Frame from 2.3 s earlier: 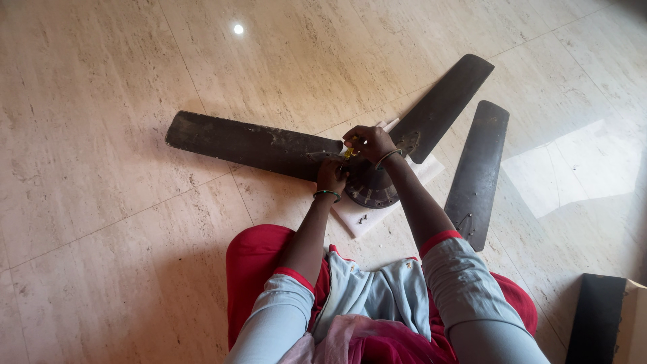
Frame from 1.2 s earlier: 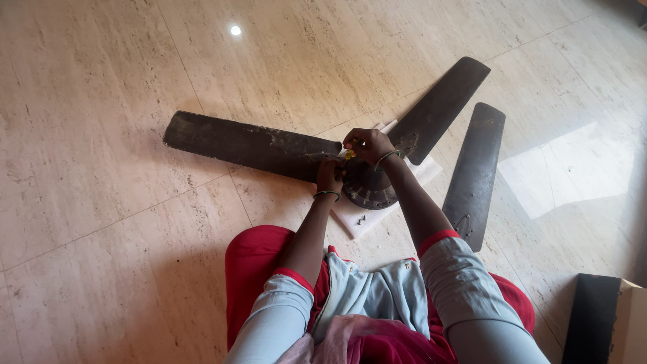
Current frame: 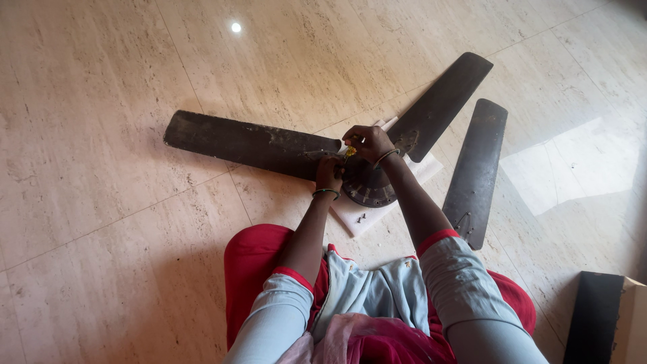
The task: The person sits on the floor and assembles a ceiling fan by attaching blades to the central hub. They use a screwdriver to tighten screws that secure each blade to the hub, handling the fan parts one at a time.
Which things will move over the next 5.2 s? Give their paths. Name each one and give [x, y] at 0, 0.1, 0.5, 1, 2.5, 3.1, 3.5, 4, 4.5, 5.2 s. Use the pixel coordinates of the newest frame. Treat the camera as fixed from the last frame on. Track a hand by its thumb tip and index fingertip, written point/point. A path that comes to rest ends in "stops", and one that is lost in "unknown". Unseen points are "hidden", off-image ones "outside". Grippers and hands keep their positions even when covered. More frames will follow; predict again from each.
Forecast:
left hand: [342, 171]/[341, 163] [343, 171]/[341, 163] [340, 170]/[342, 162] [341, 171]/[342, 164] [347, 170]/[337, 146] [351, 156]/[350, 150] [354, 162]/[353, 152] stops
right hand: [346, 142]/[347, 138] [346, 143]/[346, 139] [349, 142]/[344, 133] [350, 143]/[345, 132] [349, 144]/[335, 127] [352, 153]/[341, 130] [352, 159]/[349, 151] stops

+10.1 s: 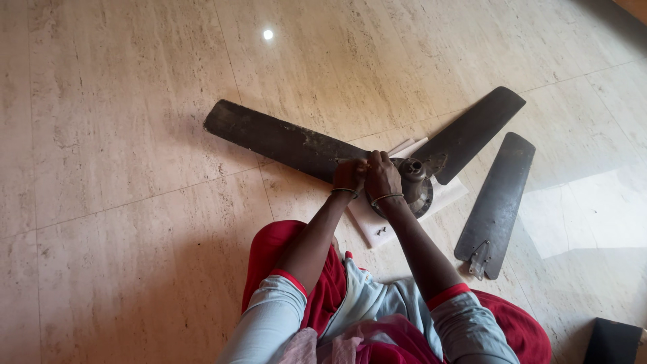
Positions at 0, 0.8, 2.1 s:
yellow-handled screwdriver: [365, 167] [369, 165] [379, 164]
left hand: [367, 168]/[366, 163] [329, 166]/[311, 180] [321, 174]/[323, 179]
right hand: [367, 169]/[372, 162] [364, 173]/[366, 173] [365, 176]/[370, 176]

